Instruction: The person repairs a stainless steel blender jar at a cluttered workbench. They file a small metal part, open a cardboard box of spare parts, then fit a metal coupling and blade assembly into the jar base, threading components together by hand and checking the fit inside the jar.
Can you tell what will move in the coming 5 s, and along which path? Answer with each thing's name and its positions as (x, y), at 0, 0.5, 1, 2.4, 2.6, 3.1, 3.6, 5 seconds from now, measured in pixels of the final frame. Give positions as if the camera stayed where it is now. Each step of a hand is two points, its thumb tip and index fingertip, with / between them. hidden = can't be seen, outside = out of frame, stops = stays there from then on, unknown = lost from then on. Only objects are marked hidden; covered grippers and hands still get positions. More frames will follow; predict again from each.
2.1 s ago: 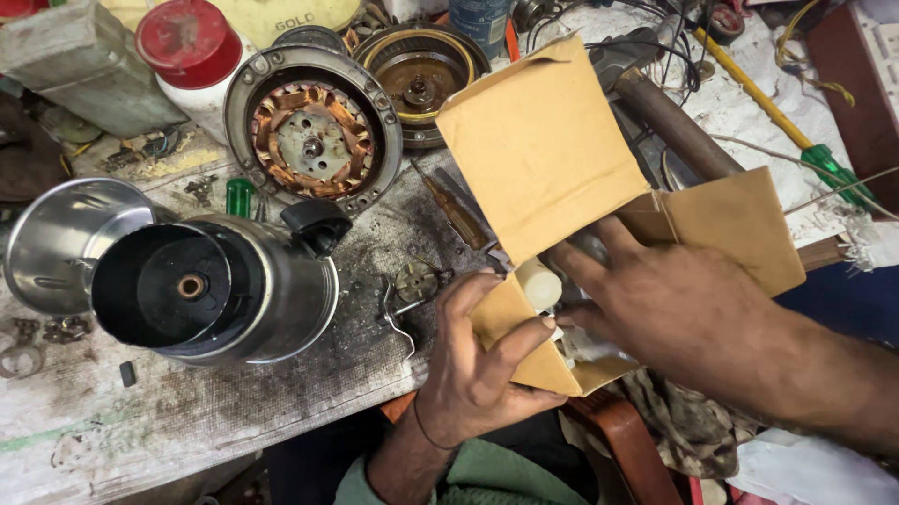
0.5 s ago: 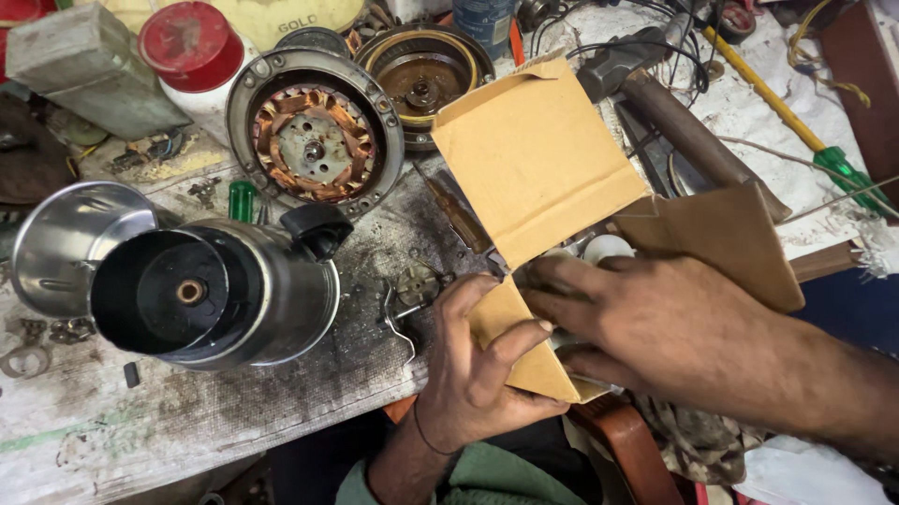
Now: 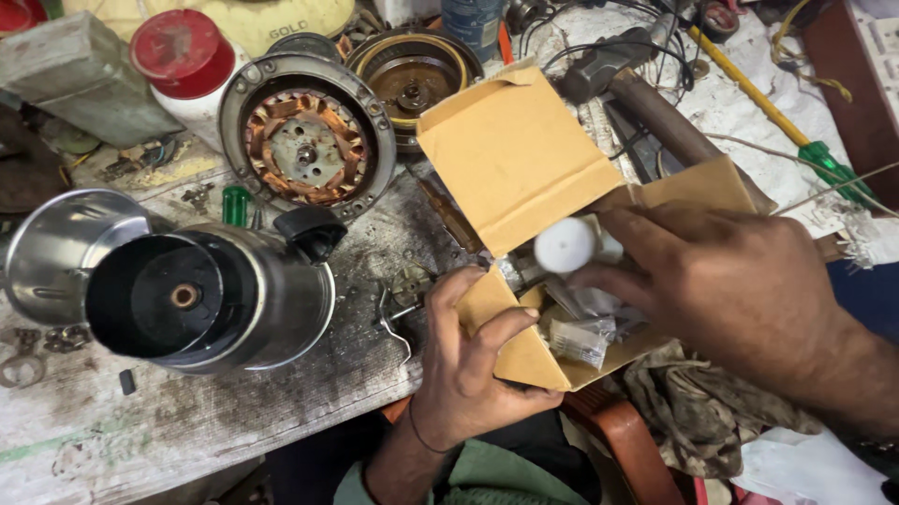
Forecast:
cardboard spare parts box: (582, 285) (578, 281) (576, 274) (580, 269) (578, 265) (588, 271) (588, 275) (611, 417)
white round plastic spare part: (565, 245) (593, 247) hidden hidden hidden hidden hidden hidden
left hand: (557, 384)/(527, 310) (552, 378)/(522, 305) (562, 369)/(511, 280) (555, 313)/(501, 229) (544, 296)/(440, 207) (575, 383)/(570, 335) (576, 380)/(576, 355) outside/(496, 366)
right hand: (597, 288)/(610, 216) (601, 368)/(602, 315) (613, 304)/(611, 242) (607, 256)/(619, 144) (607, 239)/(609, 81) (700, 344)/(670, 265) (696, 319)/(694, 291) (637, 500)/(724, 399)

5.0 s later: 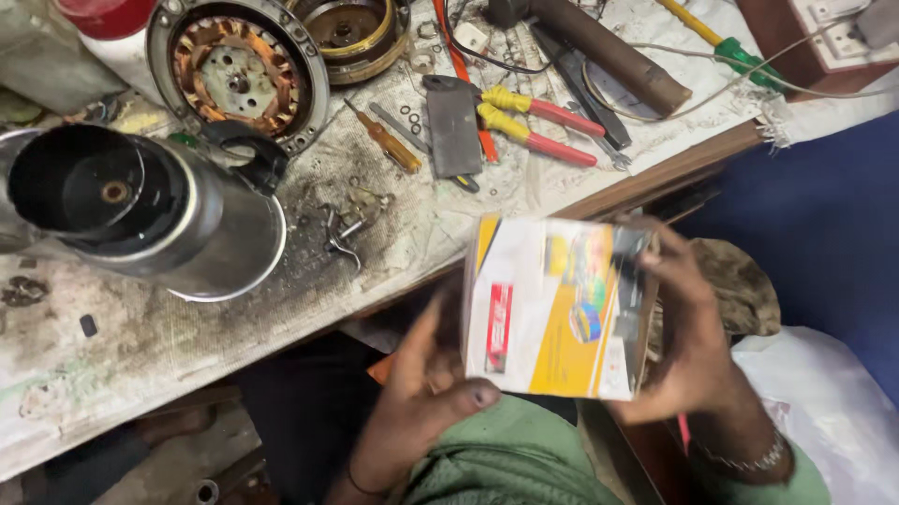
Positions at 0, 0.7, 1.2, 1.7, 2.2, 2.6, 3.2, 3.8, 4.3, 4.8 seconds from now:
cardboard spare parts box: (556, 309) (430, 282) hidden hidden hidden hidden hidden hidden hidden hidden
metal blade assembly with shaft: (341, 236) (341, 236) (341, 236) (341, 236) (341, 236) (345, 239) (312, 235) (290, 254) (279, 261) (199, 274)
left hand: (487, 404)/(454, 291) (389, 278)/(401, 258) (428, 157)/(442, 144) (444, 172)/(444, 165) (500, 364)/(482, 348) (356, 270)/(333, 234) (329, 257)/(307, 229) (334, 272)/(319, 226) (319, 275)/(274, 226) (241, 287)/(201, 234)
right hand: (589, 383)/(644, 260) (580, 336)/(600, 261) (605, 307)/(619, 261) (600, 307)/(610, 263) (486, 243)/(481, 216) (387, 231)/(371, 208) (360, 221)/(349, 197) (335, 234)/(324, 215) (344, 234)/(348, 217) (306, 243)/(280, 181)

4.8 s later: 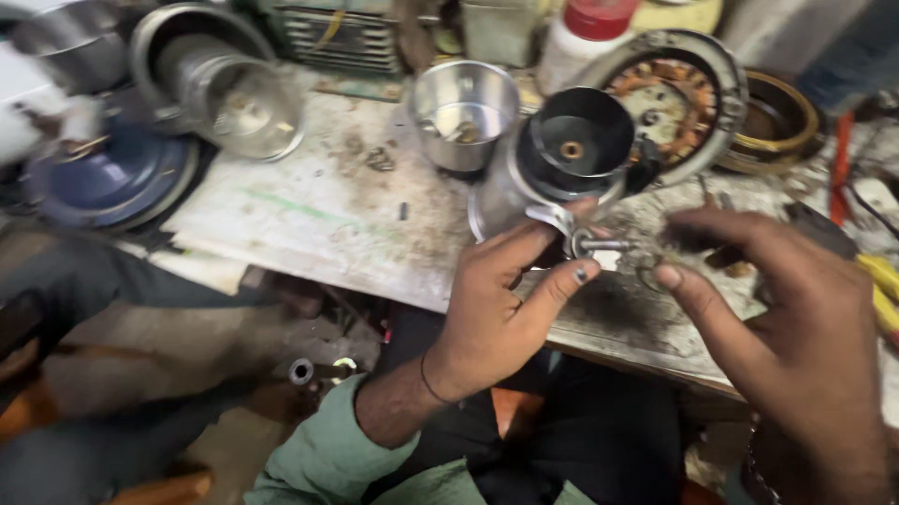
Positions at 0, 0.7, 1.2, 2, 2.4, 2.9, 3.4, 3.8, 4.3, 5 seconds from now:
metal blade assembly with shaft: (582, 243) (388, 227) (352, 229) (396, 219) (398, 214) (236, 300) (129, 441) (170, 413) (232, 387) (219, 330)
steel blender jar with black base: (551, 168) (507, 200) (427, 196) (427, 196) (427, 196) (427, 196) (427, 196) (427, 196) (427, 196) (374, 210)
left hand: (583, 271)/(587, 212) (391, 237)/(405, 208) (349, 241)/(360, 211) (394, 237)/(395, 212) (389, 240)/(387, 206) (245, 317)/(249, 274) (160, 449)/(121, 409) (191, 429)/(155, 395) (248, 400)/(211, 369) (235, 347)/(212, 315)
right hand: (659, 276)/(683, 215) (510, 215)/(550, 184) (416, 216)/(454, 173) (451, 220)/(441, 206) (451, 222)/(457, 166) (289, 310)/(262, 271) (139, 403)/(112, 391) (193, 385)/(146, 339) (284, 286)/(297, 259) (347, 213)/(355, 187)

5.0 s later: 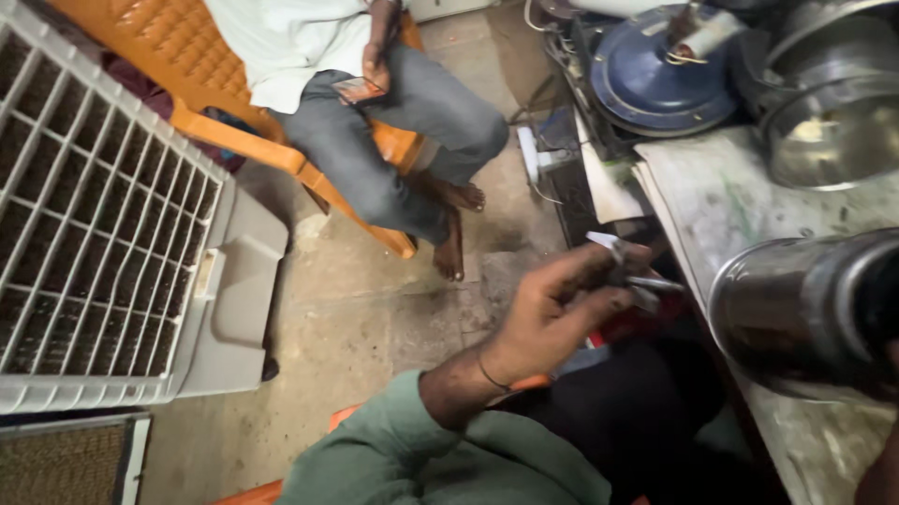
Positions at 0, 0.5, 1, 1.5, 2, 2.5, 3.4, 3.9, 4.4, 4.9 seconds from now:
metal blade assembly with shaft: (627, 276) (605, 205) (650, 208) (728, 207) (765, 212) (759, 201) (781, 210) (802, 230) (785, 228) (784, 227)
steel blender jar with black base: (822, 316) (731, 263) (761, 282) (765, 241) (774, 244) stops
left hand: (622, 298)/(636, 263) (588, 205)/(611, 196) (630, 206)/(665, 202) (715, 218)/(734, 180) (750, 226)/(767, 180) (735, 211)/(748, 180) (764, 206)/(792, 179) (782, 254)/(805, 207) (767, 242)/(786, 202) (769, 242)/(789, 208)
right hand: (802, 295)/(843, 285) (701, 258)/(730, 242) (738, 301)/(781, 280) (760, 250)/(837, 224) (805, 221)/(825, 222) (833, 220)/(858, 192) (848, 272)/outside (860, 252)/(886, 243) (833, 254)/outside (892, 258)/outside

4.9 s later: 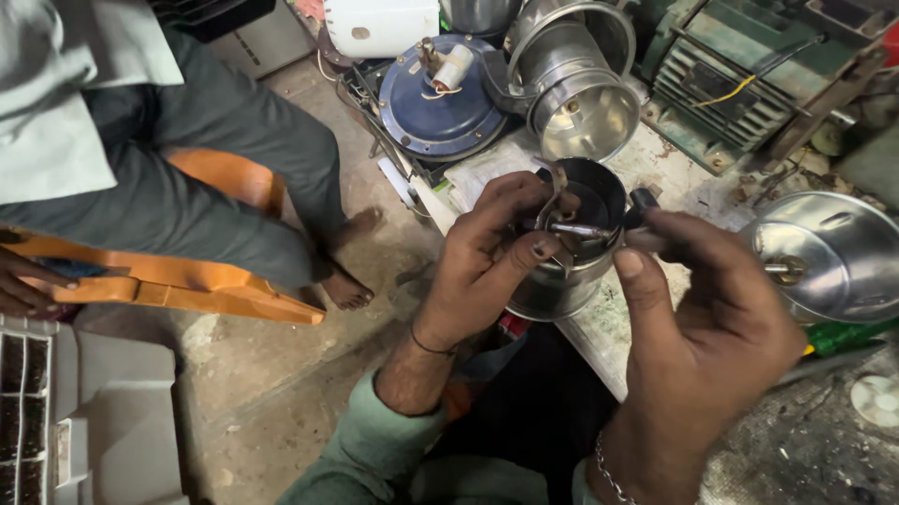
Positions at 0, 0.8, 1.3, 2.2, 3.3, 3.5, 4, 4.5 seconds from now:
metal blade assembly with shaft: (559, 227) (550, 213) (615, 247) (604, 245) (611, 258) (613, 259) (614, 259) (625, 263)
left hand: (553, 244)/(557, 208) (536, 225)/(545, 175) (599, 268)/(605, 224) (595, 260)/(597, 214) (611, 284)/(600, 230) (614, 284)/(603, 231) (617, 287)/(604, 235) (638, 309)/(614, 225)
right hand: (623, 241)/(657, 214) (579, 250)/(608, 225) (657, 274)/(681, 246) (623, 285)/(658, 234) (645, 276)/(666, 259) (656, 277)/(675, 262) (661, 280)/(676, 256) (668, 269)/(681, 257)

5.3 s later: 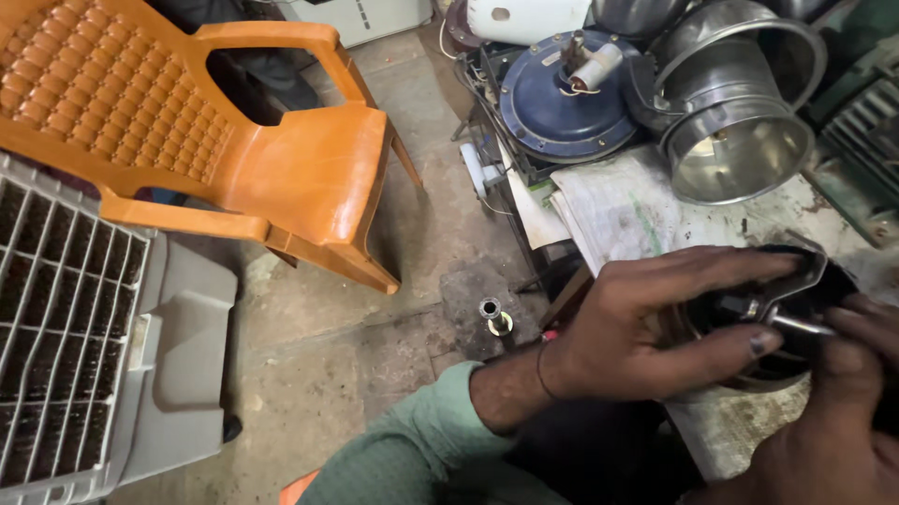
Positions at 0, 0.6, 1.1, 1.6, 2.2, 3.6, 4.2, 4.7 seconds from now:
metal blade assembly with shaft: (773, 311) (736, 319) (743, 317) (746, 311) (773, 313) (818, 347) (803, 354) (796, 341)
left hand: (758, 347)/(757, 275) (730, 333)/(749, 269) (741, 327)/(755, 272) (740, 323)/(756, 269) (763, 335)/(790, 267) (773, 376)/(805, 311) (754, 342)/(833, 328) (744, 340)/(818, 316)
right hand: (826, 355)/(821, 328) (795, 388)/outside (813, 353)/outside outside (818, 339)/(852, 315) (845, 366)/outside (842, 368)/outside (840, 352)/outside

